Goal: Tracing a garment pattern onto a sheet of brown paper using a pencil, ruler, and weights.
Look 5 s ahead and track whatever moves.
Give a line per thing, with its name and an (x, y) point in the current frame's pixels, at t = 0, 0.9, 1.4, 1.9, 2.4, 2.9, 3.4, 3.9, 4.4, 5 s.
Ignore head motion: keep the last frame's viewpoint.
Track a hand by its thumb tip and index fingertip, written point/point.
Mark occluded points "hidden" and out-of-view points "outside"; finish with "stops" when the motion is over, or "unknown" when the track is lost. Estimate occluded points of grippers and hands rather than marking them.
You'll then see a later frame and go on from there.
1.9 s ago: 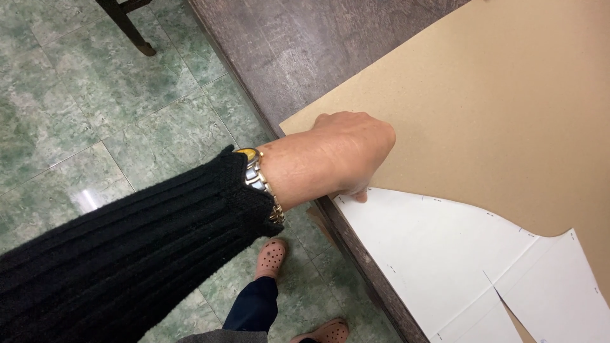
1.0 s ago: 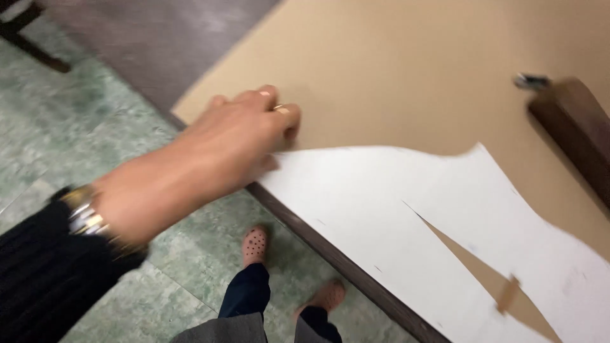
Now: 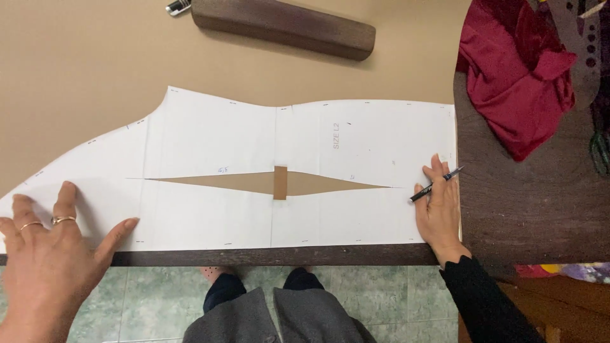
white paper garment pattern: (257, 171) (300, 169) (342, 170) (239, 174) stops
dark wooden block weight: (283, 26) (283, 26) (283, 26) (283, 26) (283, 26) (283, 26) (280, 36) (284, 41) (287, 38) (298, 49)
black pen: (436, 185) (441, 185) (440, 186) (437, 186) (428, 185) (440, 163) (308, 9) (299, 11) outside (308, 19)
right hand: (420, 189)/(424, 170) (425, 189)/(432, 172) (428, 190)/(434, 172) (422, 190)/(432, 168) (410, 186)/(420, 169) (403, 164)/(417, 133) (290, 48)/(290, 5) (301, 50)/outside (299, 46)/outside (311, 61)/(292, 12)

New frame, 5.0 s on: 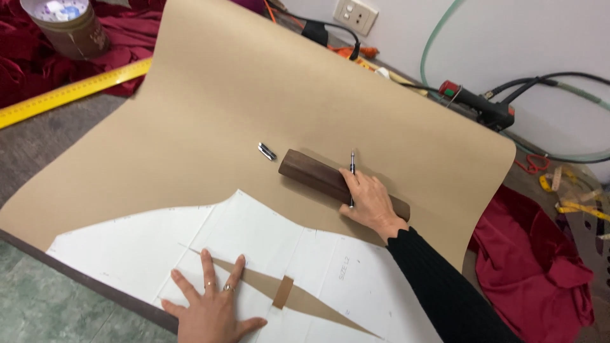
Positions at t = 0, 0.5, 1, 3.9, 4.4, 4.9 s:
dark wooden block weight: (341, 187) (323, 259) (326, 265) hidden hidden hidden
black pen: (352, 179) (340, 253) (341, 258) hidden hidden hidden
right hand: (345, 205)/(342, 172) (336, 283)/(322, 240) (338, 285)/(328, 249) unknown

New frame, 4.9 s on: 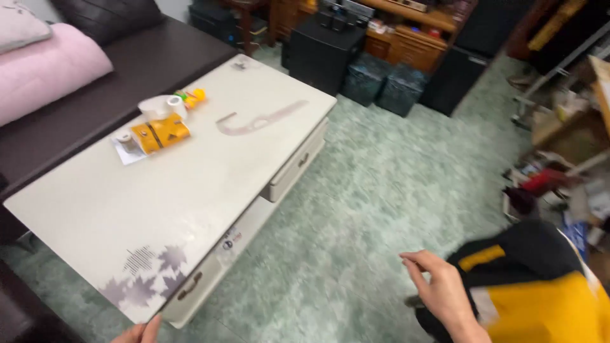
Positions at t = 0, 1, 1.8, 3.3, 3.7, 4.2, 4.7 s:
clear French curve ruler: (261, 121) (261, 121) (261, 125) outside hidden hidden hidden
brown wooden pencil: (226, 117) (221, 115) (274, 115) outside hidden hidden hidden
left hand: (155, 331)/(162, 319) (228, 158)/(229, 159) (246, 141)/(240, 130) outside unknown
right hand: (406, 263)/(401, 259) (235, 110)/(226, 111) (273, 121)/(271, 121) outside unknown

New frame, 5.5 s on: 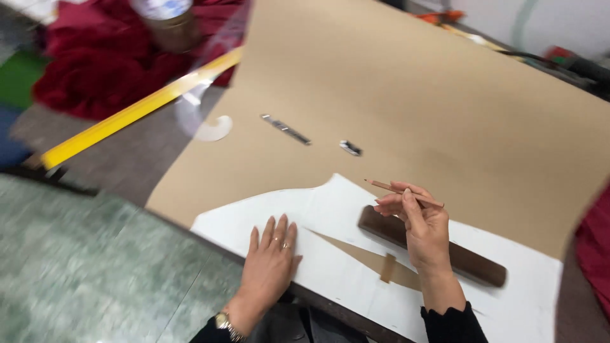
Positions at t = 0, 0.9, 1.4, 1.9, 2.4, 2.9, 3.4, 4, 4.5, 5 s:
brown wooden pencil: (405, 193) (226, 190) (205, 196) (208, 195) (189, 199) (188, 199) (189, 199) (194, 189) (197, 186) (204, 192)
left hand: (299, 257)/(293, 224) (273, 252)/(233, 218) (272, 252)/(240, 221) (272, 253)/(240, 222) (270, 251)/(246, 224) (270, 247)/(245, 221) (271, 247)/(243, 219) (273, 249)/(238, 214) stops
right hand: (405, 193)/(385, 199) (217, 190)/(218, 195) (195, 204)/(192, 203) (197, 201)/(198, 204) (182, 210)/(180, 215) (184, 211)/(180, 216) (189, 210)/(182, 217) (193, 199)/(188, 205) (185, 197)/(188, 199) (193, 200)/(191, 206)

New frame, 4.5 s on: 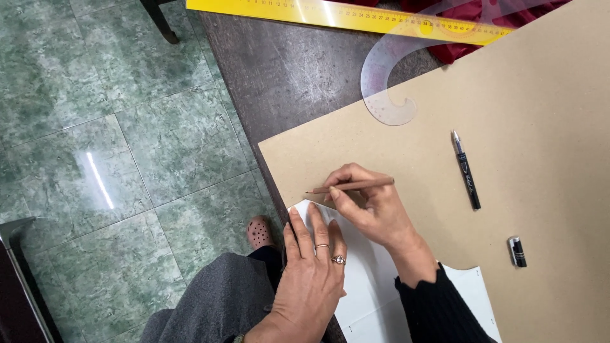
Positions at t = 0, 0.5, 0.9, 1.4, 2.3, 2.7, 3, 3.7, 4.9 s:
brown wooden pencil: (351, 186) (350, 198) (349, 196) (362, 203) (430, 237) (443, 241) (441, 242) (409, 234) (448, 239)
left hand: (345, 288)/(334, 224) (344, 285)/(334, 222) (343, 282)/(339, 221) (344, 283)/(344, 218) (341, 290)/(364, 228) (341, 291)/(365, 229) (343, 286)/(361, 229) (342, 282)/(358, 236) (348, 275)/(362, 239)
right hand: (329, 190)/(324, 189) (333, 198)/(321, 199) (333, 197)/(319, 196) (348, 205)/(336, 206) (411, 234)/(399, 235) (424, 237)/(411, 239) (421, 238)/(413, 241) (392, 229)/(385, 229) (431, 230)/(424, 227)

